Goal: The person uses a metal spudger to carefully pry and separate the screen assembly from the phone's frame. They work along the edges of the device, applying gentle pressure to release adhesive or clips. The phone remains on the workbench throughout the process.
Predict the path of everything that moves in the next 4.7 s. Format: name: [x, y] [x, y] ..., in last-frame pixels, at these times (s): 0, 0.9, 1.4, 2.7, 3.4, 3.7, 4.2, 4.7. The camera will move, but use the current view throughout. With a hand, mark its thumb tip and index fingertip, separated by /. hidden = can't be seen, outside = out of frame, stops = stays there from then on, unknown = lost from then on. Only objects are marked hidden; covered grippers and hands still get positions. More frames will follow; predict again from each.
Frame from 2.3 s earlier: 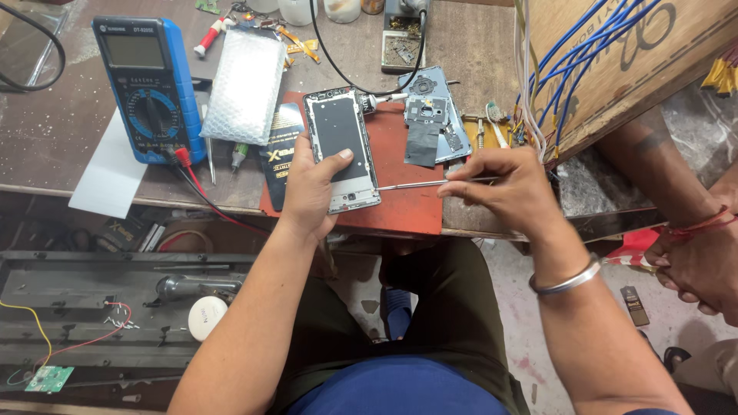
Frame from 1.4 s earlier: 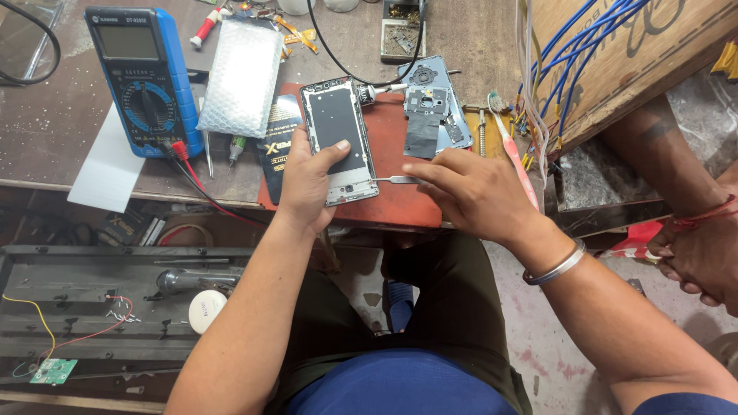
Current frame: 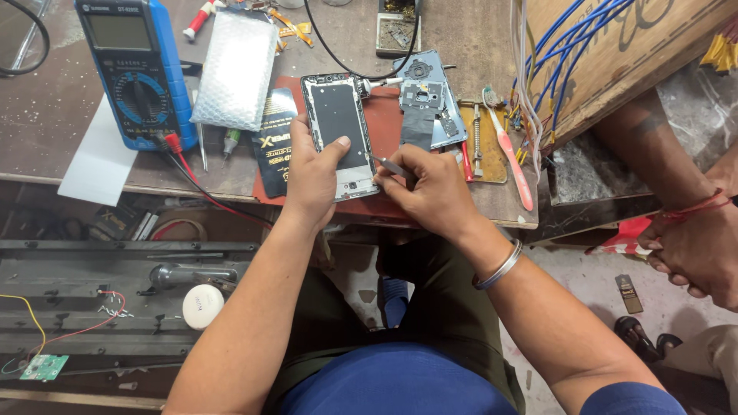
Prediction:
thin metal tweezer-like pry tool: [395, 168] [392, 175] [382, 184] [378, 175] [399, 162] [386, 167] [382, 152] [400, 126]
right hand: [380, 180]/[393, 177] [382, 180]/[396, 178] [381, 189]/[392, 177] [384, 184]/[393, 176] [384, 175]/[396, 169] [377, 174]/[394, 174] [377, 175]/[388, 157] [378, 169]/[398, 148]

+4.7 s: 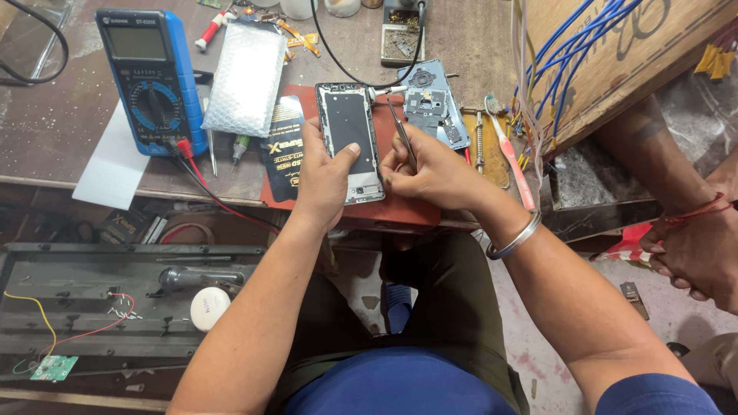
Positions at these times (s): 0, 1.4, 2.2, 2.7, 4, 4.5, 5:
thin metal tweezer-like pry tool: [402, 135] hidden [441, 279] hidden [409, 311] [479, 216] [456, 201]
right hand: [380, 177]/[400, 157] [440, 191]/[431, 191] [441, 223]/[425, 221] [443, 222]/[443, 224] [399, 317]/[387, 272] [457, 232]/[453, 194] [415, 176]/[409, 168]

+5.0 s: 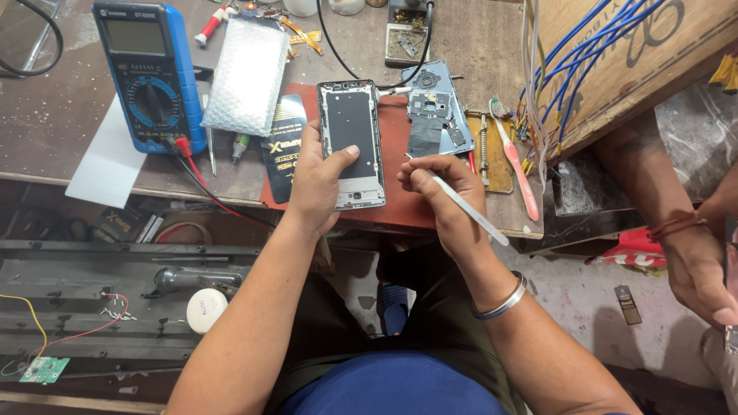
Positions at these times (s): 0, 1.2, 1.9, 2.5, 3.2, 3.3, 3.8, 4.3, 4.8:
thin metal tweezer-like pry tool: [459, 202] [442, 217] [432, 220] [444, 201] [424, 221] [431, 215] [432, 217] [438, 215] [430, 212]
right hand: [418, 176]/[412, 167] [401, 194]/[405, 185] [389, 196]/[399, 199] [394, 187]/[400, 187] [385, 190]/[394, 196] [388, 188]/[392, 186] [385, 190]/[392, 193] [391, 193]/[395, 189] [386, 183]/[389, 182]

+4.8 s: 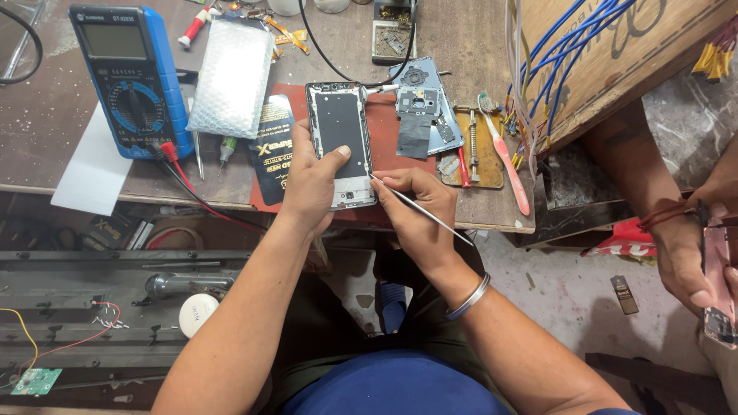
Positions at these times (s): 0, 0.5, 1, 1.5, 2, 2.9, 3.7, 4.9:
thin metal tweezer-like pry tool: [422, 210] [432, 209] [431, 203] [422, 202] [430, 206] [392, 188] [481, 238] [409, 214]
right hand: [377, 182]/[380, 181] [381, 190]/[391, 186] [380, 185]/[386, 186] [383, 185]/[387, 182] [380, 181]/[394, 175] [370, 173]/[386, 163] [421, 229]/[440, 223] [378, 167]/[400, 179]

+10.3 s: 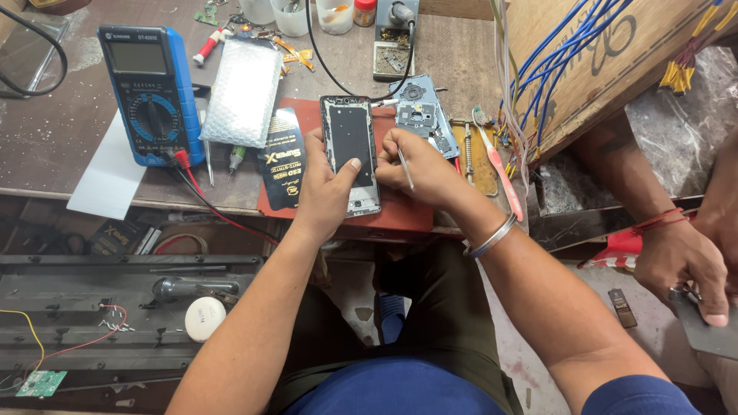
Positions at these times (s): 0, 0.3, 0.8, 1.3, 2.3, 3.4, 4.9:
thin metal tweezer-like pry tool: [405, 166] [417, 153] [448, 154] [509, 154] [420, 319] [401, 207] [401, 208]
right hand: [373, 173]/[393, 159] [379, 163]/[394, 151] [395, 165]/[414, 154] [448, 164]/[455, 155] [394, 293]/[410, 288] [373, 163]/[399, 175] [379, 161]/[402, 169]

